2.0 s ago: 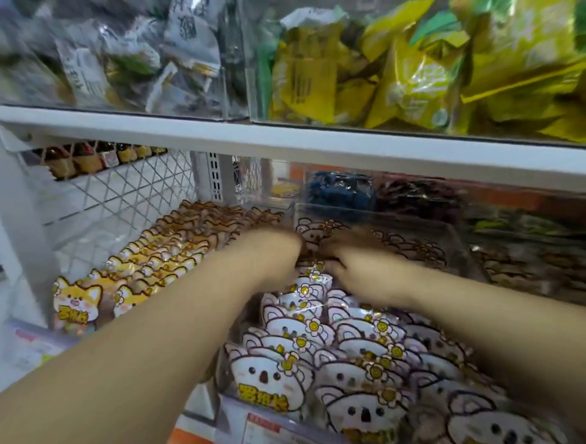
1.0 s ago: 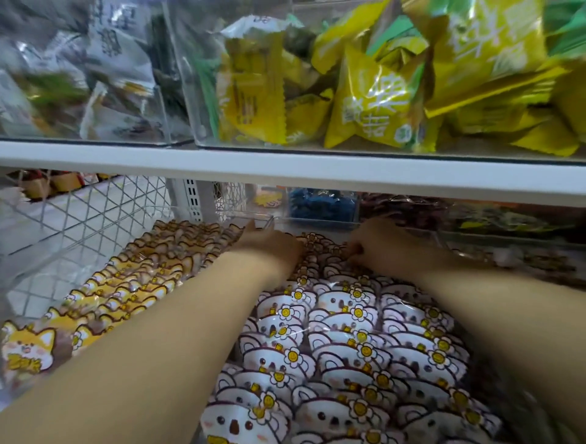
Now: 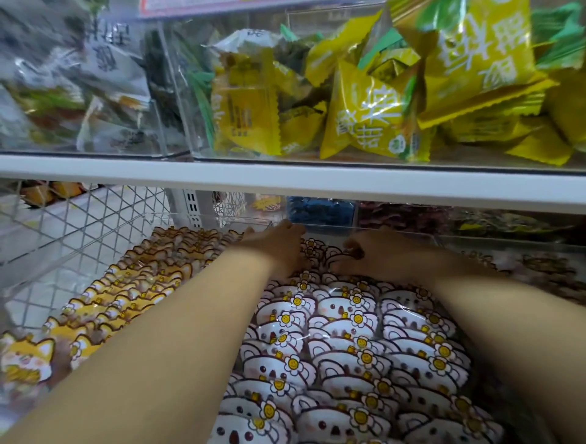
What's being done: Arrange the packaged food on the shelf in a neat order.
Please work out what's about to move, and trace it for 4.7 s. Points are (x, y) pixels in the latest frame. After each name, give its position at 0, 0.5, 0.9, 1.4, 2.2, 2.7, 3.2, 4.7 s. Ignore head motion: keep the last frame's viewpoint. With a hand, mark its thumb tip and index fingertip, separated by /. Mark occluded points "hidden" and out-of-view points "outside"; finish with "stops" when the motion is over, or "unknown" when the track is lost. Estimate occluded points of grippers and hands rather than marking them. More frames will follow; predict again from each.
left hand: (310, 262)/(306, 228) (283, 270)/(301, 249) (286, 256)/(306, 225) (337, 276)/(320, 240) (373, 310)/(354, 267) (360, 304)/(350, 272) (345, 316)/(328, 284) (389, 425)/(387, 424)
right hand: (327, 267)/(351, 269) (356, 279)/(358, 274) (344, 276)/(352, 255) (326, 324)/(343, 253) (393, 301)/(396, 280) (383, 290)/(402, 277) (335, 367)/(355, 292) (451, 414)/(445, 394)

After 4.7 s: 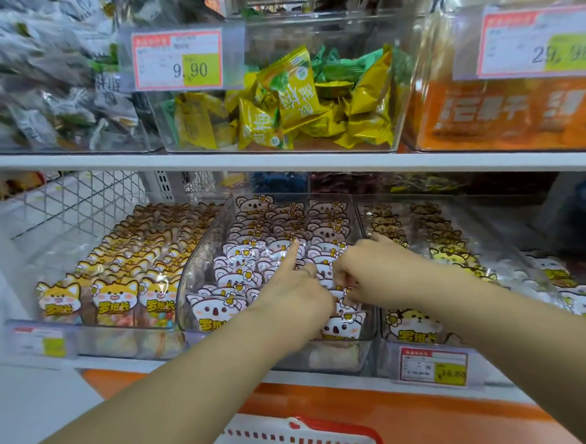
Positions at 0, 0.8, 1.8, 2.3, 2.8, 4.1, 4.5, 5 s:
white koala snack packet: (215, 313) hidden hidden hidden (217, 317) (225, 320) (235, 322) (226, 322)
left hand: (307, 308)/(308, 310) (283, 310)/(281, 281) (269, 302)/(279, 277) (265, 312)/(272, 293) (225, 305)/(224, 286) (214, 316)/(223, 297) (209, 299)/(212, 302) (206, 351)/(205, 327)
right hand: (340, 295)/(340, 286) (282, 286)/(295, 242) (314, 238)/(320, 229) (280, 250)/(284, 226) (239, 302)/(251, 286) (248, 295)/(243, 300) (235, 300)/(227, 289) (265, 324)/(278, 309)

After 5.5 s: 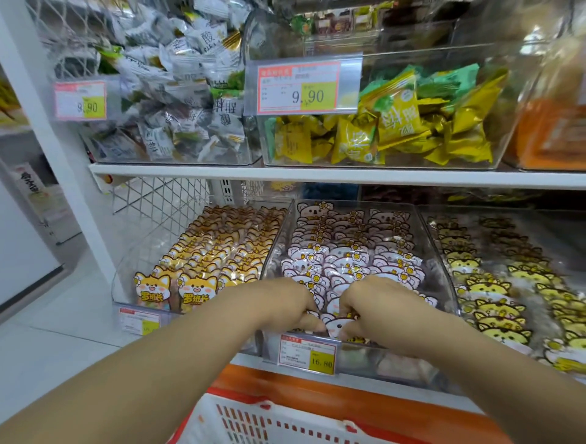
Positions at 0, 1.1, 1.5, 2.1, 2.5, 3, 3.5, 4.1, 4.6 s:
yellow cat snack packet: hidden hidden hidden hidden (492, 346) (492, 346) (477, 345) (499, 351) (506, 348)
yellow cat snack packet: hidden outside outside outside outside outside (550, 349) (552, 354) (583, 361)
left hand: (325, 326)/(304, 324) (315, 309)/(301, 289) (316, 313)/(319, 276) (334, 306)/(324, 269) (450, 288)/(427, 255) (447, 295)/(419, 258) (467, 350)/(458, 323) (440, 324)/(455, 337) (528, 362)/(491, 253)
right hand: (337, 335)/(353, 320) (343, 299)/(341, 273) (329, 316)/(322, 278) (340, 285)/(334, 256) (481, 320)/(458, 268) (471, 309)/(439, 269) (554, 355)/(569, 344) (585, 347)/(566, 343) (475, 256)/(461, 234)

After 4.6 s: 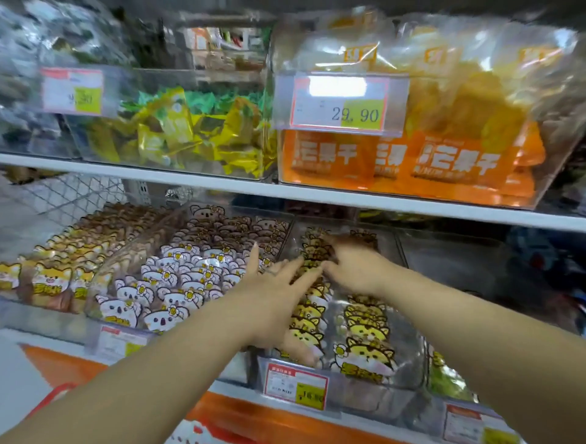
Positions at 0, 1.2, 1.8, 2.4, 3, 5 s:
yellow cat snack packet: (364, 362) (364, 362) (364, 362) (364, 362) (347, 357) hidden
left hand: (319, 361)/(323, 262) (296, 352)/(320, 264) (301, 340)/(344, 268) (298, 331)/(343, 267) (310, 354)/(323, 260) unknown
right hand: (318, 264)/(320, 245) (328, 241)/(327, 231) (327, 250)/(323, 246) (309, 256)/(311, 246) (326, 325)/(348, 332) unknown

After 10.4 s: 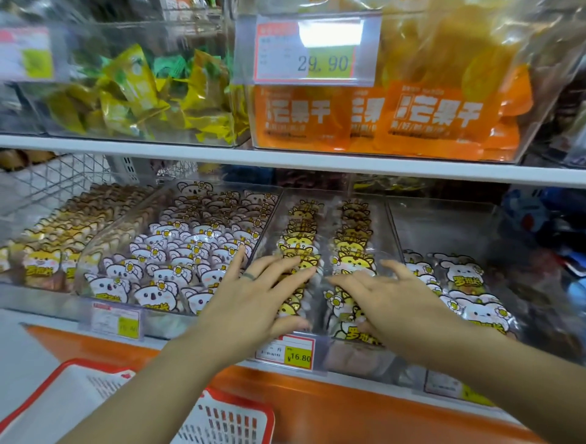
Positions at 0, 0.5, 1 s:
left hand: (310, 322)/(306, 276) (293, 317)/(285, 272) (289, 314)/(286, 267)
right hand: (355, 320)/(327, 274) (304, 302)/(299, 252) (299, 298)/(294, 261)

